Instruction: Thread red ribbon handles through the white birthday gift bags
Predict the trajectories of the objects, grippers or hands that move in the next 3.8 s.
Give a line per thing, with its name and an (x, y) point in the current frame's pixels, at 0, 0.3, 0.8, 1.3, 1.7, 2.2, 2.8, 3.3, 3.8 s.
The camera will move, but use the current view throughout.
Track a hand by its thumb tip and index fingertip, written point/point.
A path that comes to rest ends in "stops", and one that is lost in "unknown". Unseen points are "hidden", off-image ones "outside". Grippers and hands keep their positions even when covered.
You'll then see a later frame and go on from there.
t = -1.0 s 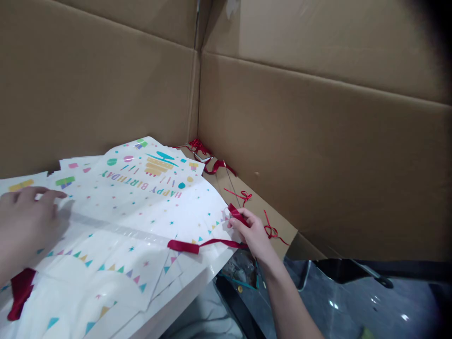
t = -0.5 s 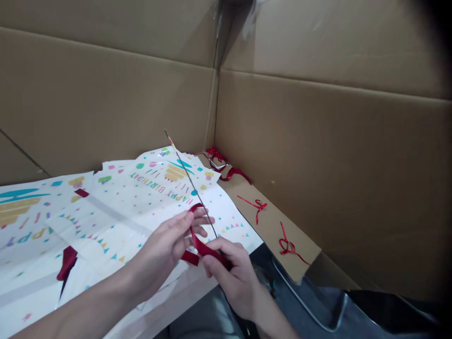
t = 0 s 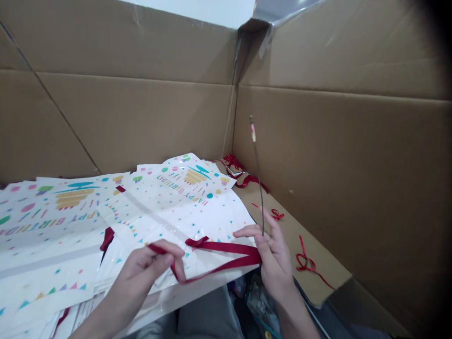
red ribbon handle: (237, 255) (230, 297) (200, 326) (181, 316) (181, 314) (181, 315) (185, 323) (198, 297) (269, 291)
long metal threading needle: (258, 179) (257, 195) (230, 217) (203, 259) (202, 261) (200, 272) (197, 276) (262, 272) (357, 267)
left hand: (172, 253)/(182, 261) (194, 309)/(204, 318) (166, 272)/(176, 269) (164, 262)/(163, 294) (163, 262)/(163, 296) (161, 268)/(169, 271) (171, 262)/(172, 262) (190, 259)/(193, 264) (180, 244)/(186, 236)
right hand: (257, 233)/(256, 212) (230, 242)/(236, 247) (252, 248)/(244, 242) (232, 264)/(218, 262) (231, 265)/(217, 264) (226, 275)/(215, 275) (221, 285)/(208, 285) (188, 273)/(185, 274) (349, 274)/(353, 271)

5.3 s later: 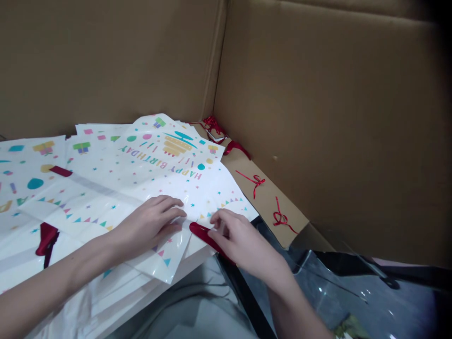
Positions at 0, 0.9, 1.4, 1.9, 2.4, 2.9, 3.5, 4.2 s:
white birthday gift bag: (145, 186) (143, 186) (142, 185) (144, 186) (145, 187) (145, 188) (156, 194) (175, 201)
red ribbon handle: (205, 236) (198, 257) (194, 236) (193, 245) (192, 239) (191, 239) (195, 240) (220, 240)
long metal threading needle: hidden (211, 237) hidden hidden hidden (215, 254) (212, 252) hidden
left hand: (180, 224)/(187, 219) (166, 227)/(177, 211) (164, 227)/(175, 209) (164, 228)/(177, 212) (162, 227)/(182, 221) (160, 232)/(187, 227) (169, 239)/(196, 233) (196, 247)/(219, 231)
right hand: (214, 230)/(214, 232) (229, 244)/(223, 245) (223, 246)/(218, 248) (211, 250)/(199, 247) (201, 219)/(202, 229) (229, 255)/(221, 253) (219, 256)/(216, 254) (211, 247)/(209, 265)

